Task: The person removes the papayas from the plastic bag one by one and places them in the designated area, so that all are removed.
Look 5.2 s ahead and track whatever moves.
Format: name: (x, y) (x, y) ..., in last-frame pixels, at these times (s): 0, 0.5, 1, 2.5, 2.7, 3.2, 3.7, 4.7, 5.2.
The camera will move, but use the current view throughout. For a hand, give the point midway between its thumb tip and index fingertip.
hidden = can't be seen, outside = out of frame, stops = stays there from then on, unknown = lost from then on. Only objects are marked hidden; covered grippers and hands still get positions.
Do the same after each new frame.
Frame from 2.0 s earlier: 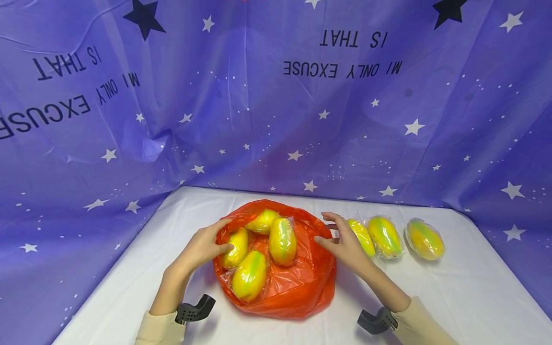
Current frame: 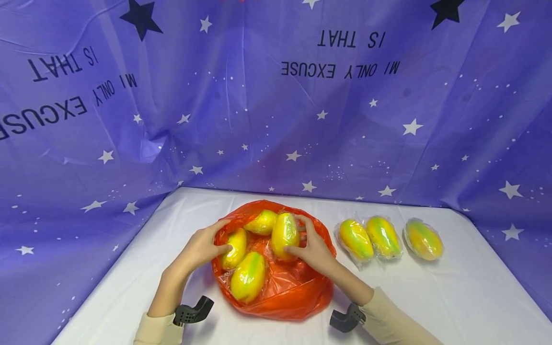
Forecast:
plastic-wrapped yellow-green papaya: (285, 237) (296, 231) (311, 233) (353, 265) (353, 271) (353, 278) (354, 276) (355, 270) (355, 269)
right hand: (287, 233) (301, 227) (316, 230) (362, 264) (363, 268) (362, 275) (363, 272) (364, 265) (365, 265)

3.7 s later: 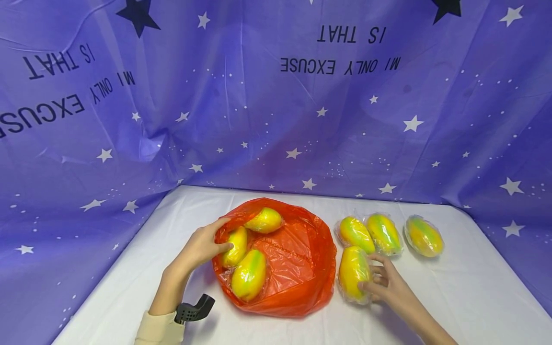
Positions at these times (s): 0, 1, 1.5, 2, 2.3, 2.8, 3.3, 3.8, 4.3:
right hand: (363, 269) (364, 262) (365, 262) (369, 259) (369, 256) (354, 250) (333, 246) (309, 247) (282, 253)

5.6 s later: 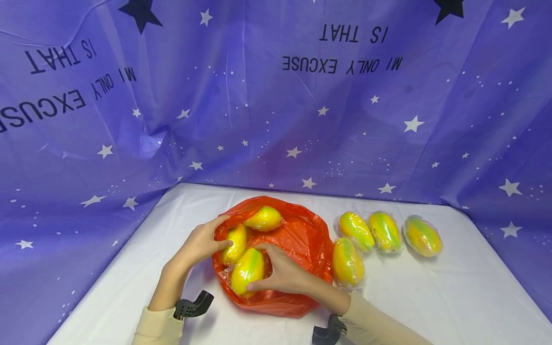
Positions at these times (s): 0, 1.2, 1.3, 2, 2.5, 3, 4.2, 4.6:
plastic-wrapped yellow-green papaya: (248, 272) (250, 271) (251, 271) (265, 265) (280, 258) (291, 252) (349, 241) (372, 243)
right hand: (249, 267) (248, 267) (249, 267) (264, 262) (279, 253) (293, 251) (354, 238) (378, 241)

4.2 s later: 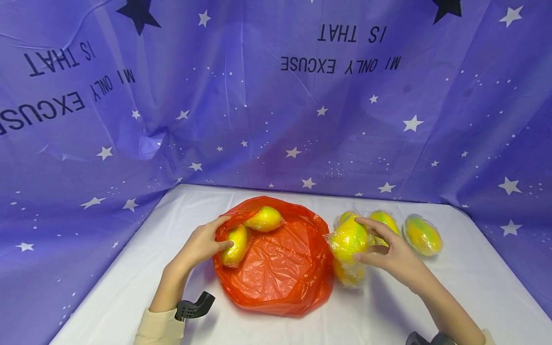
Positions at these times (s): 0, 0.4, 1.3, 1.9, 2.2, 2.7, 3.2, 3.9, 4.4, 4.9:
plastic-wrapped yellow-green papaya: (349, 241) (372, 243) (383, 262) (385, 272) (385, 274) stops
right hand: (355, 238) (378, 240) (391, 255) (391, 265) (390, 269) (387, 271) (386, 271) (385, 249) (353, 242) (313, 239)

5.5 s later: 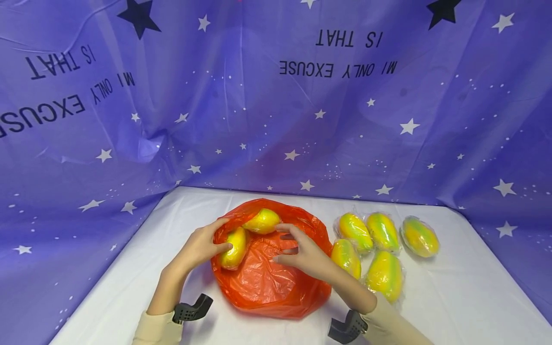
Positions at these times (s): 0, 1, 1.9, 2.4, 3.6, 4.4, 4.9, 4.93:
plastic-wrapped yellow-green papaya: (233, 248) (233, 248) (239, 250) (242, 251) (260, 265) (292, 259) (313, 257) (314, 257)
right hand: (271, 244) (241, 247) (232, 247) (235, 247) (253, 261) (288, 256) (310, 254) (312, 254)

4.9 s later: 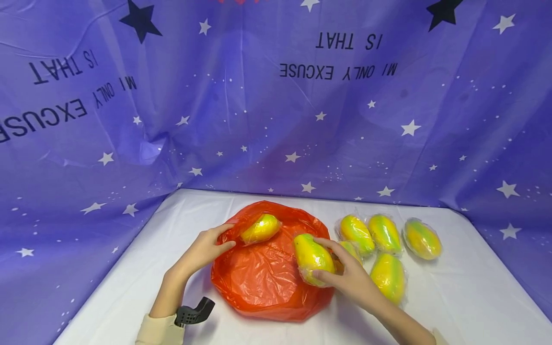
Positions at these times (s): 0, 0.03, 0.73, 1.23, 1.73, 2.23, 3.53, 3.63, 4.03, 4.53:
plastic-wrapped yellow-green papaya: (314, 260) (316, 260) (346, 260) (375, 258) (405, 257) (425, 265) (430, 285) stops
right hand: (311, 256) (313, 256) (347, 253) (377, 252) (410, 251) (430, 260) (431, 277) (430, 278) stops

